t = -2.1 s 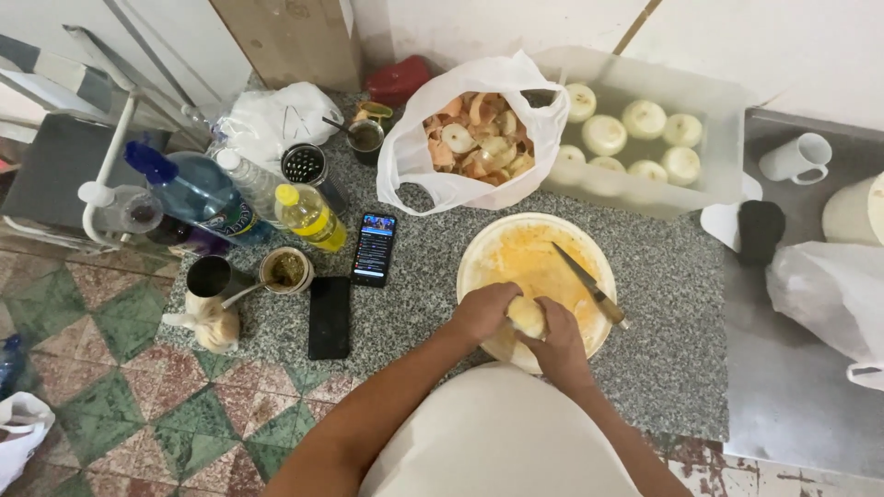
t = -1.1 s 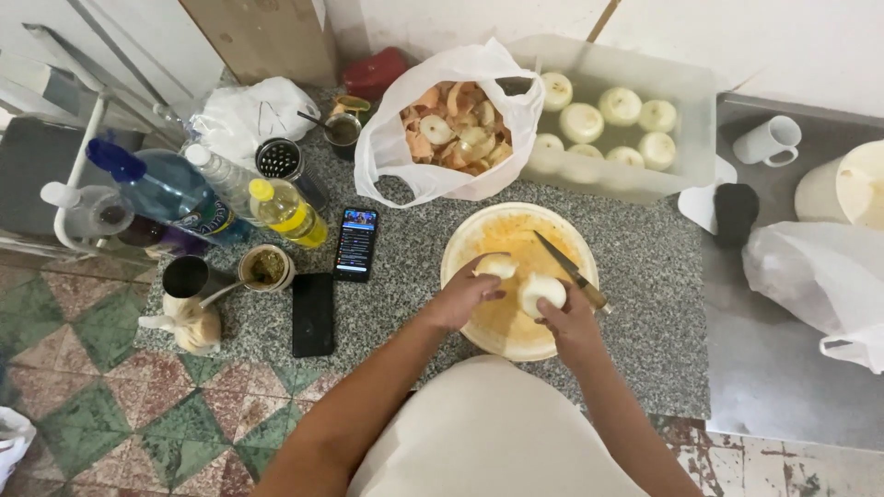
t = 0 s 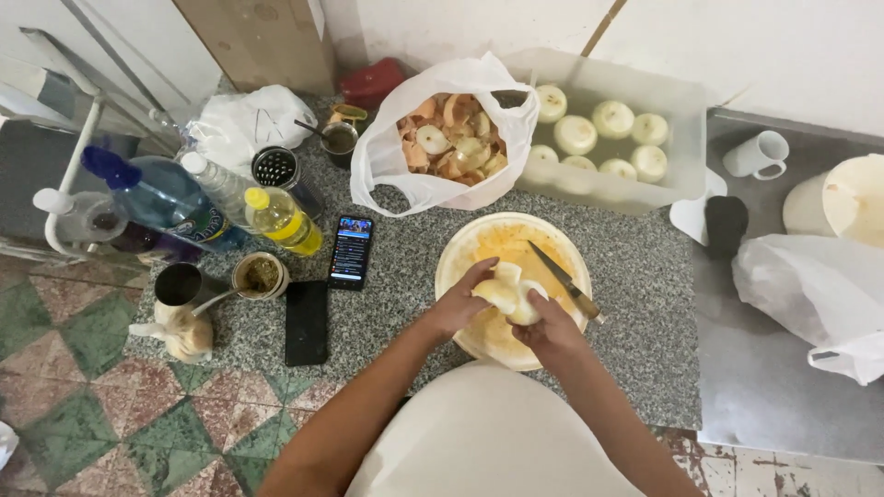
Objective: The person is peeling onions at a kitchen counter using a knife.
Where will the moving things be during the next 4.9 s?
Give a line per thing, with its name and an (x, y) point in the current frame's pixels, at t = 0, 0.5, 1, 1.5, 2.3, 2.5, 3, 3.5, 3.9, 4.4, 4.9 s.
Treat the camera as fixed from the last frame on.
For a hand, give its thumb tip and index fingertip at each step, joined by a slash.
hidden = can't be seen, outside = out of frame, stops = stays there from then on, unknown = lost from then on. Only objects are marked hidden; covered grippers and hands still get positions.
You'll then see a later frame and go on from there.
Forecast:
peeled white onion: (525, 302) (517, 307) (519, 308) (520, 314) (527, 305) (572, 254) (607, 143) (610, 148) (615, 144) (608, 142) (600, 147)
yellowish outer onion layer: (496, 291) (512, 309) (513, 310) (513, 312) (479, 290) (451, 288) (457, 286) (428, 133) stops
left hand: (491, 307)/(495, 259) (515, 337)/(520, 271) (513, 322)/(515, 271) (521, 319)/(526, 282) (497, 302)/(493, 270) (483, 291)/(460, 269) (487, 286)/(464, 257) (447, 156)/(428, 87) (577, 153)/(576, 148) (534, 154)/(526, 147) (550, 158)/(534, 152)
right hand: (530, 286)/(522, 295) (522, 285)/(508, 294) (524, 283)/(510, 292) (528, 295)/(521, 297) (546, 299)/(532, 276) (597, 260)/(593, 230) (615, 154)/(621, 124) (631, 141)/(630, 129) (641, 139)/(637, 130) (636, 139)/(633, 141) (626, 165)/(623, 172)

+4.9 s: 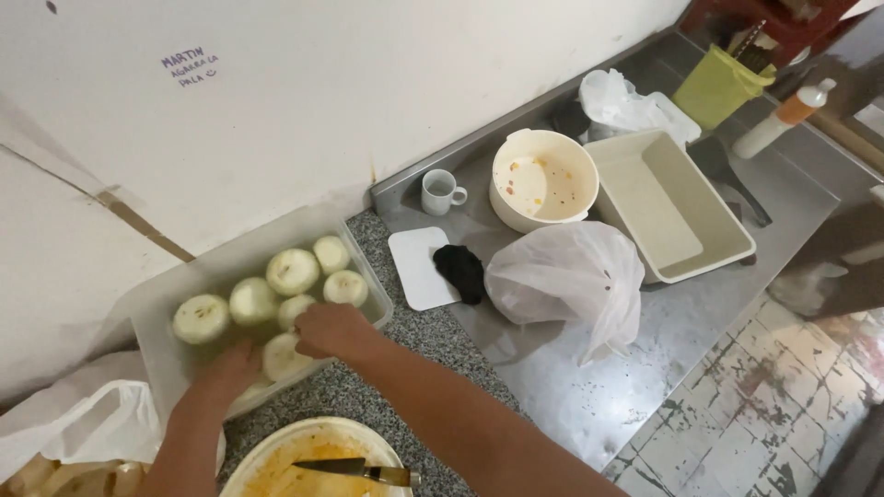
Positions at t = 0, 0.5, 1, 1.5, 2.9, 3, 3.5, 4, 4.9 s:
white plastic bag of onion skins: (80, 442) (80, 442) (80, 442) (80, 442) (80, 442) (80, 442) (97, 439) (131, 468) (166, 434)
left hand: (264, 349)/(254, 344) (251, 351)/(258, 340) (262, 339)/(268, 328) (250, 359)/(255, 338) outside outside outside outside (165, 445)/(160, 425)
right hand: (304, 345)/(315, 342) (330, 340)/(327, 345) (297, 329)/(292, 329) (281, 334)/(291, 326) (321, 419)/(304, 388) (287, 448)/(274, 410) (153, 430)/(159, 423) (218, 495)/(216, 489) (206, 484)/(186, 487)

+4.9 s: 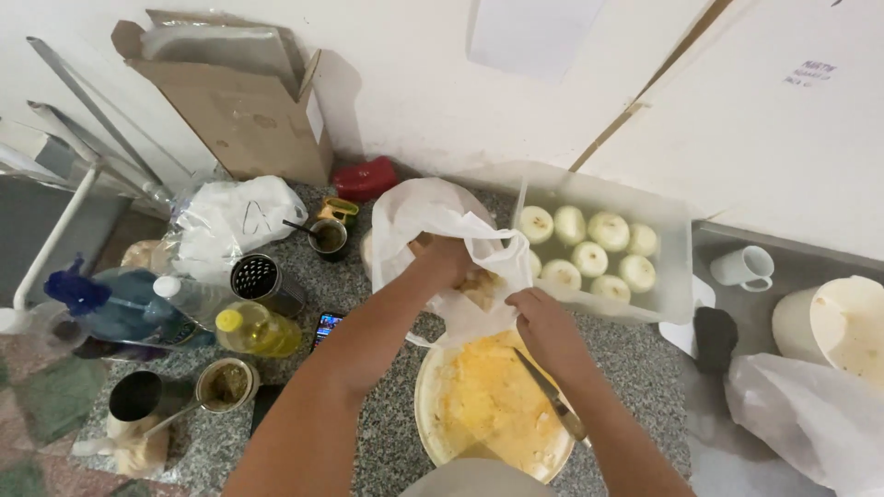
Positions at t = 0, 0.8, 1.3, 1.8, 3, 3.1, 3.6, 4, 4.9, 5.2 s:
brown-skinned onion: hidden hidden hidden hidden hidden hidden (410, 219) (432, 217) (462, 408) (471, 419)
left hand: (467, 267)/(466, 252) (469, 268)/(465, 265) (400, 275)/(397, 270) (404, 249)/(398, 252) (401, 264)/(403, 252) (401, 263)/(402, 253) (404, 234)/(403, 210) (423, 245)/(427, 201) (464, 440)/(464, 379) (473, 448)/(476, 392)
right hand: (523, 316)/(508, 306) (544, 305)/(529, 285) (531, 320)/(516, 299) (533, 330)/(516, 307) (536, 342)/(522, 316) (535, 342)/(520, 319) (553, 315)/(544, 290) (538, 333)/(537, 300) (583, 494)/(578, 469) (577, 452)/(579, 429)

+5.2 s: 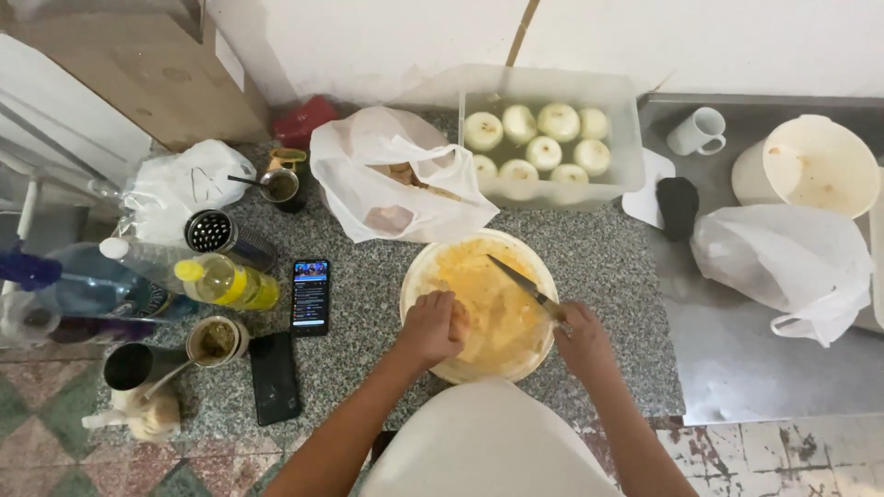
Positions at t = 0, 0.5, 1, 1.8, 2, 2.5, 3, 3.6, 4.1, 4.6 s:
brown-skinned onion: (453, 322) (456, 330) (449, 322) (419, 293) (437, 310) (457, 336) (449, 339) (455, 344) stops
left hand: (459, 345)/(453, 297) (442, 317)/(437, 301) (429, 311)/(447, 298) (387, 298)/(397, 287) (412, 306)/(422, 296) (456, 322)/(463, 314) (425, 304)/(429, 298) (423, 142)/(427, 122) (405, 197)/(416, 181) (471, 366)/(450, 311)
right hand: (557, 329)/(556, 309) (532, 319)/(522, 322) (536, 348)/(522, 328) (522, 316)/(523, 308) (512, 307)/(512, 300) (450, 327)/(453, 316) (446, 365)/(445, 317) (461, 375)/(459, 329) (464, 367)/(468, 320) (511, 320)/(514, 286)

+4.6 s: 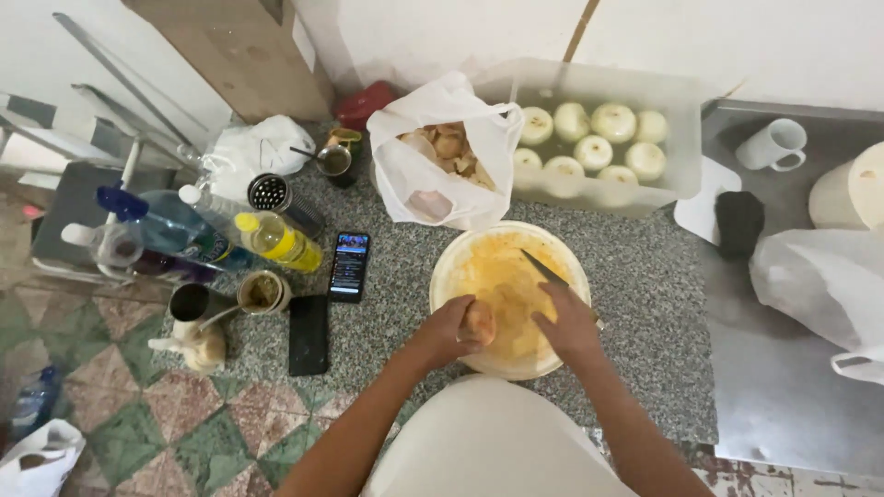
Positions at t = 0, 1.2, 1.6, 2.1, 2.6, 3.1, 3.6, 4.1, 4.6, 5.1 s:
wooden-handled knife: (557, 283) (543, 313) (546, 310) (536, 294) (545, 303) (544, 302) (537, 307) (536, 311) (541, 313) (558, 298)
brown-skinned onion: (477, 324) (500, 312) (501, 315) (499, 314) (503, 317) (502, 315) (504, 312) (494, 307) (464, 308) (464, 322)
large onion end slice: hidden hidden hidden hidden hidden hidden hidden (527, 302) (527, 302) (547, 283)
left hand: (485, 350)/(472, 296) (513, 332)/(485, 284) (510, 331)/(487, 285) (511, 330)/(488, 285) (514, 335)/(489, 289) (512, 333)/(489, 288) (519, 323)/(492, 286) (512, 333)/(474, 286) (484, 317)/(446, 298) (464, 350)/(466, 296)
right hand: (532, 313)/(540, 281) (549, 339)/(548, 325) (549, 345)/(547, 338) (548, 302)/(539, 325) (563, 318)/(553, 332) (555, 307)/(554, 345) (555, 331)/(548, 335) (557, 338)/(551, 339) (560, 337)/(547, 335) (569, 330)/(571, 323)

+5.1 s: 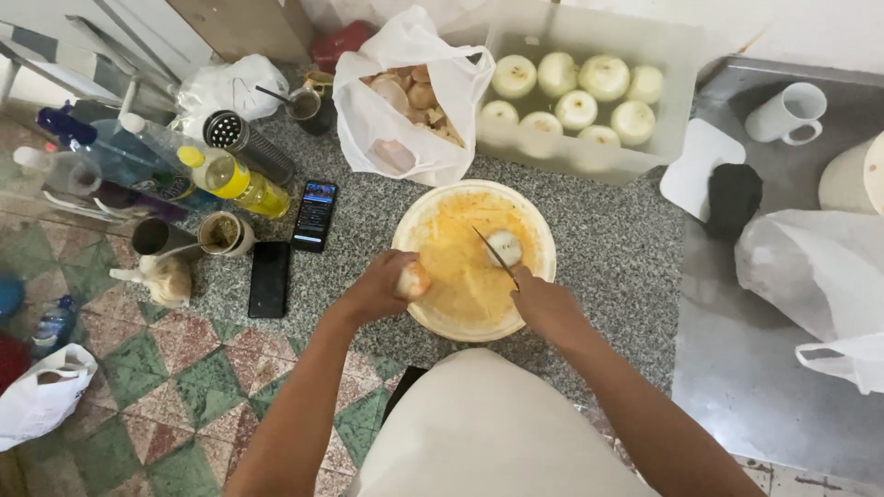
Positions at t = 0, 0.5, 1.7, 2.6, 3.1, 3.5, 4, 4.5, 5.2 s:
wooden-handled knife: (500, 262) (493, 274) (460, 260) (474, 284) (470, 284) (469, 287) (482, 287) (544, 308) (596, 375)
brown-skinned onion: (410, 280) (456, 272) (427, 256) (420, 269) (409, 288) (393, 310) (394, 325) stops
small onion end slice: hidden hidden hidden hidden (473, 272) (473, 272) (473, 272) (473, 272) (488, 261)
left hand: (407, 307)/(417, 254) (468, 300)/(454, 257) (467, 302)/(444, 258) (472, 303)/(447, 263) (458, 310)/(435, 260) (429, 326)/(395, 269) (422, 317)/(401, 271) (443, 300)/(461, 248) (496, 253)/(505, 250)
right hand: (510, 297)/(517, 290) (498, 308)/(508, 304) (481, 294)/(482, 296) (484, 322)/(490, 312) (491, 310)/(492, 311) (486, 309)/(486, 312) (504, 311)/(503, 310) (541, 342)/(547, 333) (578, 401)/(587, 410)

